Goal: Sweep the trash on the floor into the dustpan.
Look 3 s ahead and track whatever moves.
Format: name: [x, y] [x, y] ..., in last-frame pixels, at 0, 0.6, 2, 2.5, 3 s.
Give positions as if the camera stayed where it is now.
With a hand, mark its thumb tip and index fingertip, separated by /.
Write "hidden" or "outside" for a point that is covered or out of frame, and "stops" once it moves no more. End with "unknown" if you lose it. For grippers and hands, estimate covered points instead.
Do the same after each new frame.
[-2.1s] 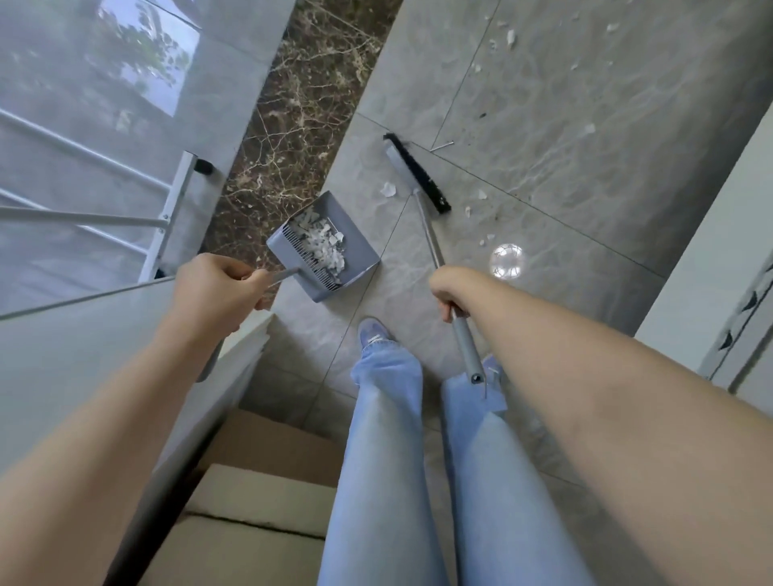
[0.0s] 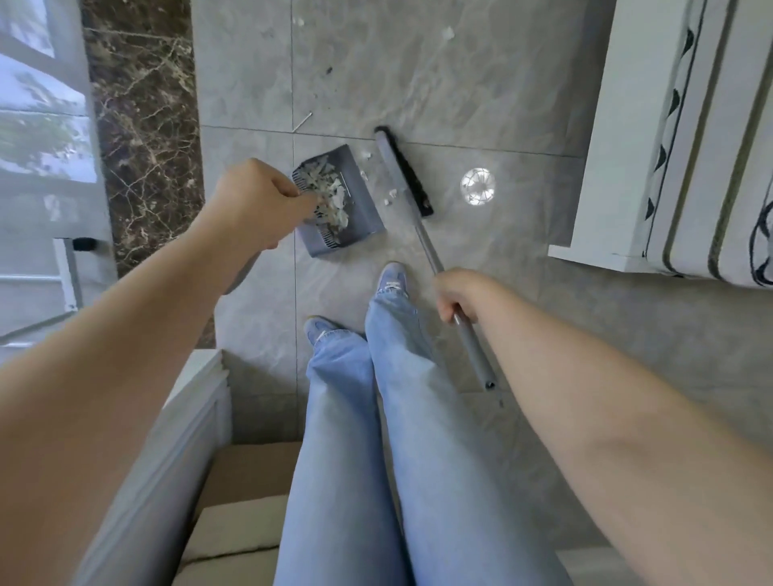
gray long-handled dustpan: [338, 203] [365, 177] [553, 145] [532, 147] [447, 123]
gray broom with black bristles: [418, 220] [414, 205] [579, 194] [548, 212] [494, 192]
left hand: [307, 191]/[289, 221] [303, 184]/[285, 216] [505, 169]/[507, 162] [502, 143]/[497, 148] [411, 114]/[398, 118]
right hand: [433, 305]/[437, 308] [440, 277]/[448, 290] [564, 276]/[567, 294] [533, 306]/[531, 317] [483, 280]/[484, 302]

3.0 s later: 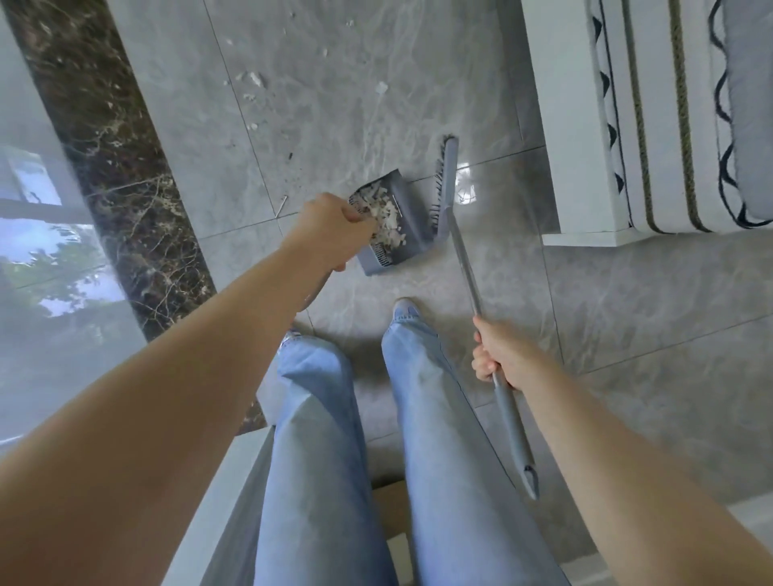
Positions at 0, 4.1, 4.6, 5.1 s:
gray long-handled dustpan: [391, 222] outside outside outside
gray broom with black bristles: [458, 242] hidden hidden outside
left hand: [361, 222]/[350, 236] outside outside outside

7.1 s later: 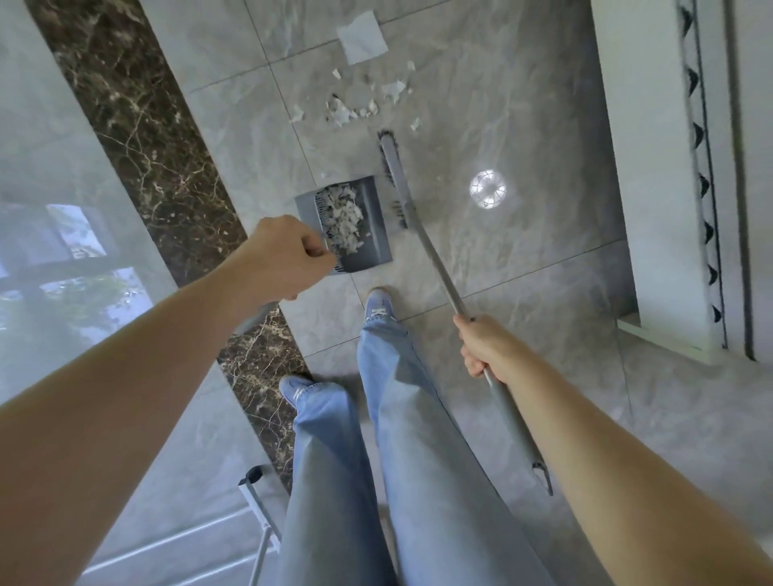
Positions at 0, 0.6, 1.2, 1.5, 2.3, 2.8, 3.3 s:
gray long-handled dustpan: [345, 226] [452, 172] [465, 170] [471, 173] [444, 185] [214, 224] outside
gray broom with black bristles: [420, 232] [481, 203] [496, 211] [575, 227] [469, 229] [366, 248] [271, 227]
left hand: [319, 250]/[299, 268] [437, 196]/[420, 205] [428, 203]/[413, 204] [435, 202]/[424, 207] [425, 201]/[408, 210] [75, 251]/[64, 275] outside
right hand: [456, 315]/[461, 337] [515, 289]/[521, 300] [522, 301]/[531, 319] [547, 295]/[542, 303] [471, 325]/[465, 344] [391, 338]/[382, 357] [291, 300]/[276, 305]

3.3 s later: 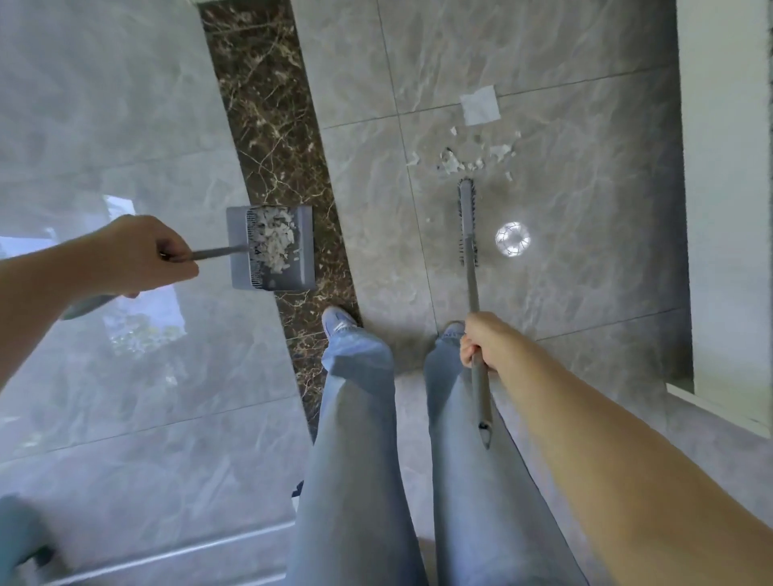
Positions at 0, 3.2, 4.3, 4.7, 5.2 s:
gray long-handled dustpan: [272, 248] [521, 81] outside outside outside
gray broom with black bristles: [471, 266] [633, 126] [641, 65] [553, 44] [523, 15]
square white paper piece: [479, 105] [479, 105] [479, 105] [477, 106] [406, 103]
left hand: [185, 270]/[174, 283] [481, 76]/[457, 94] outside outside outside
right hand: [472, 329]/[471, 333] [614, 192]/[612, 193] [632, 143]/[631, 147] [544, 112]/[542, 107] [502, 88]/[511, 73]

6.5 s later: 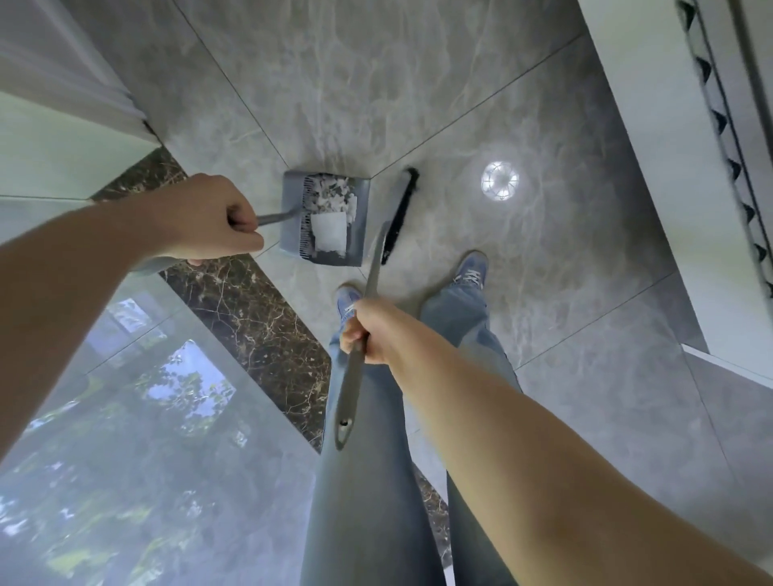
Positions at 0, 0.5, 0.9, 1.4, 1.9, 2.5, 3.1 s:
gray long-handled dustpan: [325, 217] [455, 188] [608, 164] [698, 138] [672, 107] outside outside
gray broom with black bristles: [379, 256] [553, 214] [651, 204] [658, 184] [653, 182] [598, 66] outside
square white paper piece: [330, 232] [413, 213] [500, 199] [549, 186] [543, 174] [446, 90] [377, 38]
left hand: [248, 240]/[221, 233] [414, 199]/[395, 204] [571, 164]/[566, 158] [642, 155]/[658, 147] [628, 159]/[637, 158] outside outside
right hand: [357, 314]/[354, 312] [528, 280]/[528, 284] [626, 281]/[616, 290] [672, 279]/[682, 294] [648, 263]/[663, 271] [577, 148]/[572, 150] [477, 84]/[471, 97]

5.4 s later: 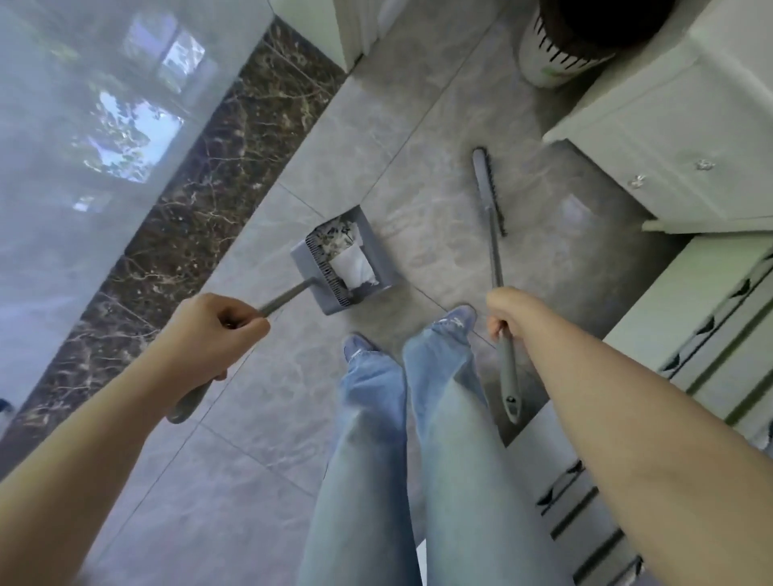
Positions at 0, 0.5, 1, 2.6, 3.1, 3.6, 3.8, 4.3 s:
gray long-handled dustpan: [342, 260] [203, 322] [166, 354] [182, 320] [174, 308] [163, 323] [158, 338] [128, 432]
gray broom with black bristles: hidden [390, 271] [306, 300] [294, 233] [264, 208] [266, 220] [286, 199] [257, 306]
square white paper piece: [353, 267] [215, 327] [177, 357] [194, 322] [187, 310] [175, 322] [169, 340] [140, 433]
left hand: [257, 320]/[241, 338] [125, 397]/[109, 420] [143, 412]/[115, 436] [172, 360]/[152, 389] [174, 362]/[147, 388] [176, 367]/[143, 390] [171, 366]/[137, 393] [128, 444]/[102, 489]

